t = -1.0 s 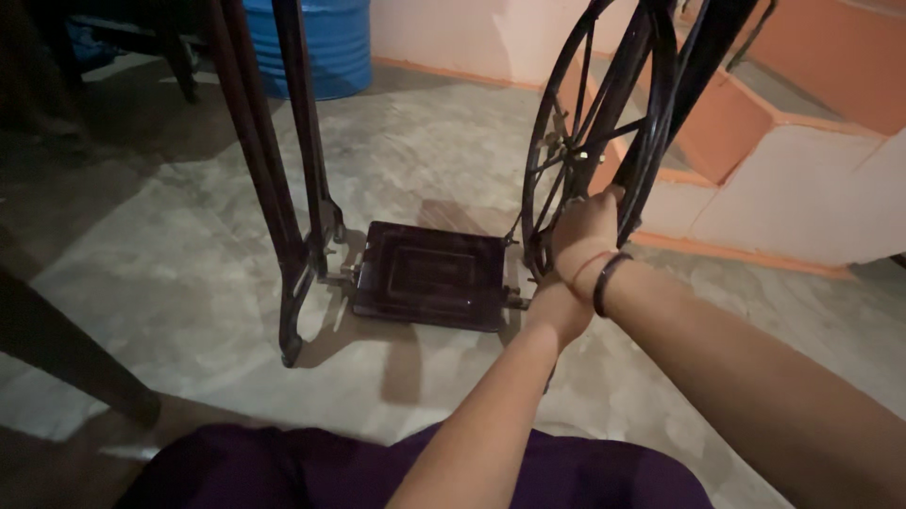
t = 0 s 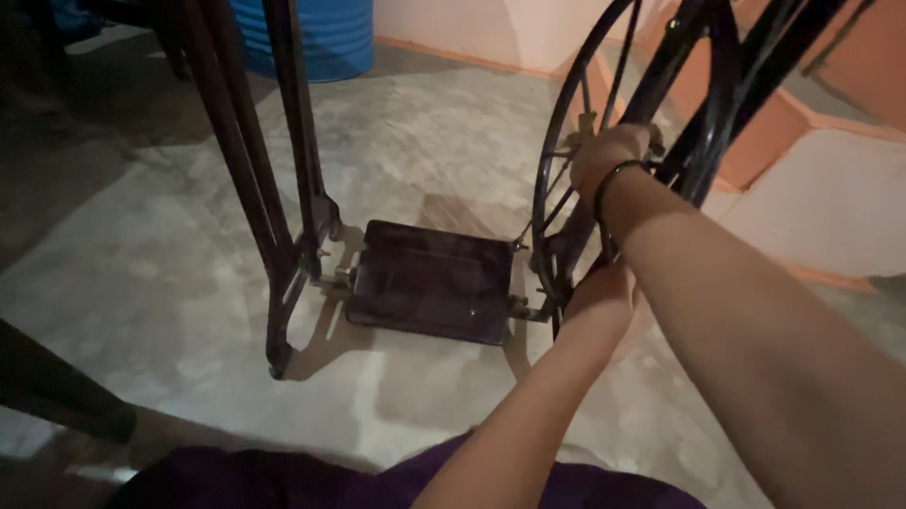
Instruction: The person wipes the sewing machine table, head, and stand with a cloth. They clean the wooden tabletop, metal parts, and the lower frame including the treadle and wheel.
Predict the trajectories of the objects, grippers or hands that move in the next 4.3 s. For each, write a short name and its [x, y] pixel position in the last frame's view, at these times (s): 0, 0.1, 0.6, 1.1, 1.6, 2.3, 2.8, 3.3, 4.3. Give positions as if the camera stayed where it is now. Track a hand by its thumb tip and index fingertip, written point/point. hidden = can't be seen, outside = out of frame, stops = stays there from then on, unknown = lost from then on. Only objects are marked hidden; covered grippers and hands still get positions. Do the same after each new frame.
small dark patterned cloth: [653, 140] [648, 143] [658, 172] [605, 197] [654, 39] [651, 131] [671, 143] [659, 143] [638, 142]
left hand: [636, 277]/[635, 268] [633, 280]/[633, 278] [631, 286]/[618, 277] [630, 295]/[628, 274] [658, 252]/[631, 238] [642, 273]/[649, 257] [628, 295]/[609, 292] [619, 310]/[617, 294] [635, 289]/[616, 284]
right hand: [610, 182]/[622, 174] [606, 183]/[618, 174] [608, 207]/[620, 194] [607, 228]/[618, 219] [631, 83]/[650, 60] [608, 181]/[587, 141] [608, 198]/[609, 160] [584, 240]/[598, 222] [595, 192]/[603, 168]

